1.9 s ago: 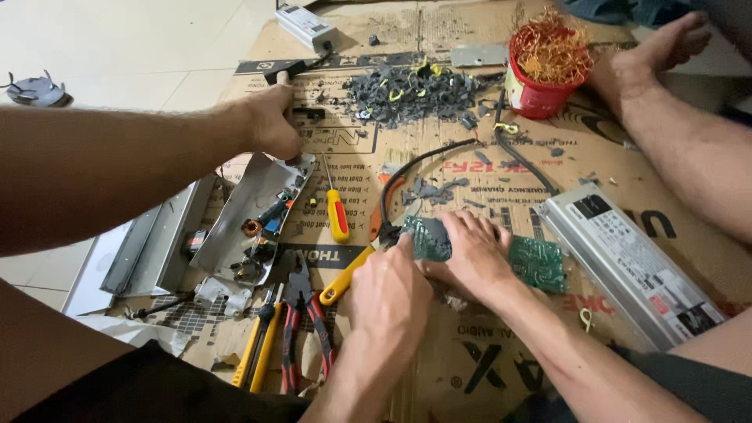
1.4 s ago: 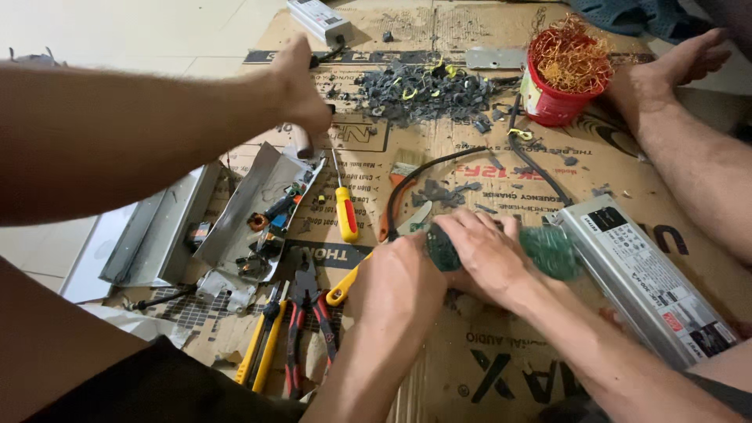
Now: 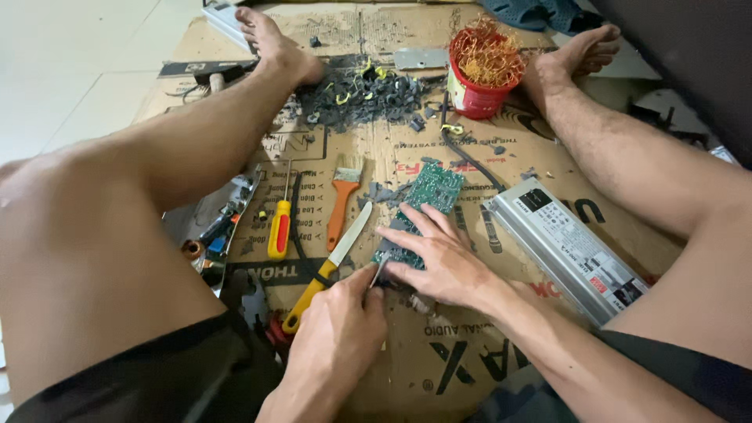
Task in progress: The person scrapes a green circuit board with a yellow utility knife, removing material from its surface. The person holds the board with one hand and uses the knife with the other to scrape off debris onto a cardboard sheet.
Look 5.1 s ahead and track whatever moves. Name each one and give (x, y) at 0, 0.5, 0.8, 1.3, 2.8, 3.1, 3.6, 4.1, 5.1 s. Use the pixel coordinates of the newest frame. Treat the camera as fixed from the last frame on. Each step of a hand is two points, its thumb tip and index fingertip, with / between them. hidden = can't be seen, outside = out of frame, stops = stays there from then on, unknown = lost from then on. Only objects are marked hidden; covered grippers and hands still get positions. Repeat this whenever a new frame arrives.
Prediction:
green circuit board with black cable: (421, 211) (415, 228) stops
yellow utility knife with short blade: (378, 273) (375, 285) (375, 284) (380, 290) (378, 279) (370, 277) stops
left hand: (374, 293)/(382, 293) (364, 317)/(379, 318) (364, 320)/(377, 297) (361, 336)/(380, 317) (367, 304)/(376, 284) (359, 307)/(375, 291) (359, 304)/(372, 309) (361, 310)/(380, 295) (353, 297)/(365, 289)
right hand: (386, 268)/(378, 228) (390, 248)/(411, 201) (381, 245)/(437, 195) (388, 247)/(440, 194) (387, 246)/(439, 193) (388, 246)/(439, 192) (387, 246)/(440, 191) (389, 248)/(438, 193) (389, 251)/(438, 202)

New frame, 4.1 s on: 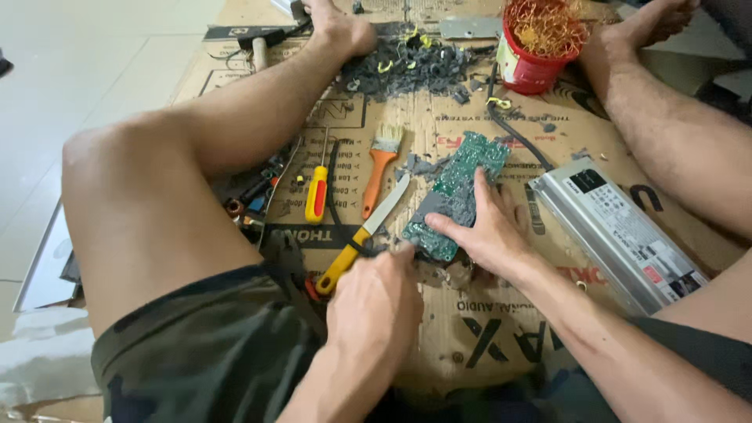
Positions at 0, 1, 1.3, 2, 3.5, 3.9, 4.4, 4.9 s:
left hand: (396, 275)/(415, 263) (387, 263)/(399, 257) (400, 249)/(416, 252) (388, 261)/(399, 275) (398, 283)/(419, 260) (398, 295)/(415, 276) (402, 289)/(418, 272) (415, 282)/(430, 265)
right hand: (427, 217)/(482, 165) (427, 220)/(481, 175) (424, 223)/(481, 175) (424, 216)/(483, 162) (423, 215)/(478, 165) (423, 218)/(477, 166) (441, 208)/(475, 167) (441, 205)/(479, 165)

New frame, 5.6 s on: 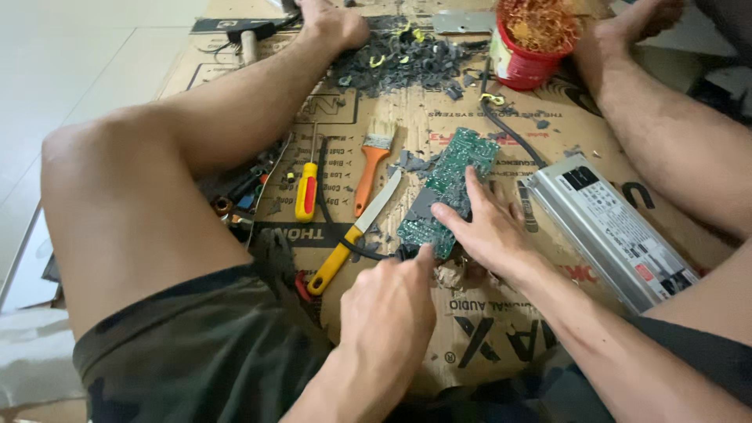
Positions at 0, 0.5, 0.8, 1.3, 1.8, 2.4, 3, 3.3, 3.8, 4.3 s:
left hand: (408, 282)/(419, 271) (408, 285)/(428, 252) (403, 281)/(424, 260) (411, 283)/(430, 261) (408, 285)/(429, 264) (409, 283)/(425, 266) (414, 287)/(433, 255) (413, 289)/(432, 266) (413, 292)/(433, 268) (410, 291)/(436, 260)

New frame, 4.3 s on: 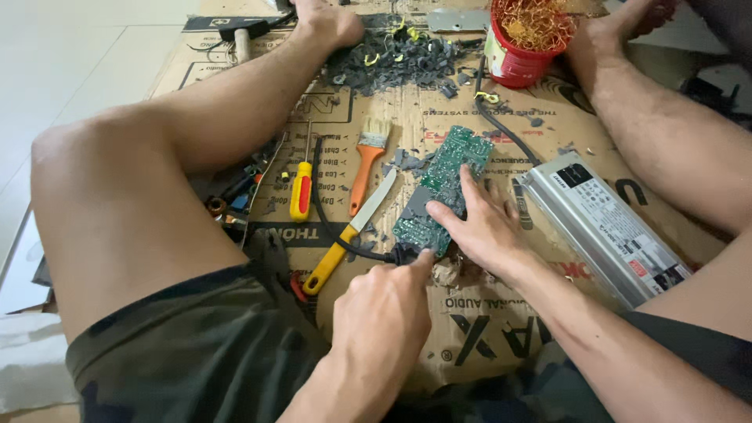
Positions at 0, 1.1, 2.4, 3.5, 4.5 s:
green circuit board with black cable: (443, 190) (444, 191) (442, 191) (440, 193) (479, 237)
yellow utility knife with short blade: hidden hidden hidden (363, 231) (392, 244)
left hand: (405, 290)/(431, 258) (409, 288)/(428, 262) (402, 293)/(428, 248) (363, 240)/(364, 214) (380, 268)/(387, 277)
right hand: (431, 201)/(466, 162) (432, 202)/(466, 164) (431, 203)/(466, 164) (456, 240)/(397, 188) (410, 259)/(440, 198)

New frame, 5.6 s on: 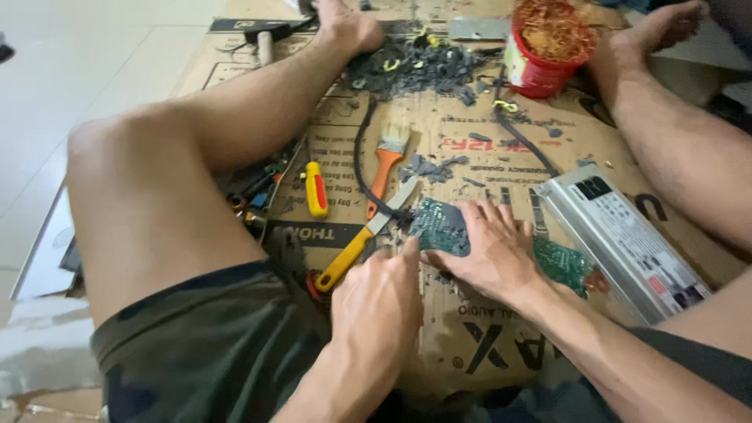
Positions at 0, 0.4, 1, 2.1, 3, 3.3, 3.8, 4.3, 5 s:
left hand: (402, 277)/(410, 253) (387, 275)/(402, 262) (387, 268)/(399, 274) (405, 256)/(416, 254) (395, 263)/(410, 250) (397, 272)/(400, 279) (389, 260)/(401, 263) (374, 257)/(389, 258) (379, 252)/(394, 242)

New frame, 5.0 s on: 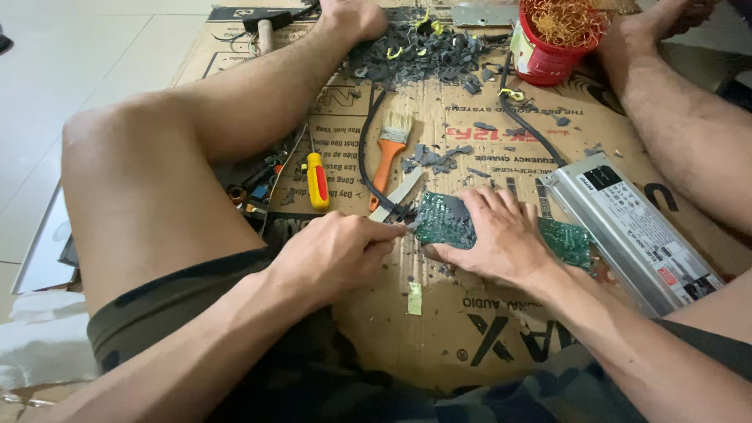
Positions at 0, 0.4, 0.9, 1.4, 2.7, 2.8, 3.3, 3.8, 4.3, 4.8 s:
green circuit board with black cable: (503, 233) (502, 233) (504, 236) (502, 236) (500, 233) (503, 238) (497, 232) (501, 235) (502, 235) (478, 208)
left hand: (382, 243)/(397, 233) (389, 247)/(402, 234) (383, 244)/(398, 227) (374, 245)/(400, 227) (374, 249)/(400, 230) (377, 248)/(397, 246) (387, 247)/(397, 252) (386, 252)/(397, 260) (400, 255)/(415, 250) (385, 243)/(398, 231)
right hand: (427, 249)/(455, 198) (410, 218)/(438, 194) (425, 210)/(437, 196) (421, 217)/(442, 200) (422, 215)/(449, 207) (423, 213)/(443, 200) (410, 241)/(435, 191) (419, 244)/(431, 190) (418, 243)/(436, 192) (444, 241)/(476, 182)

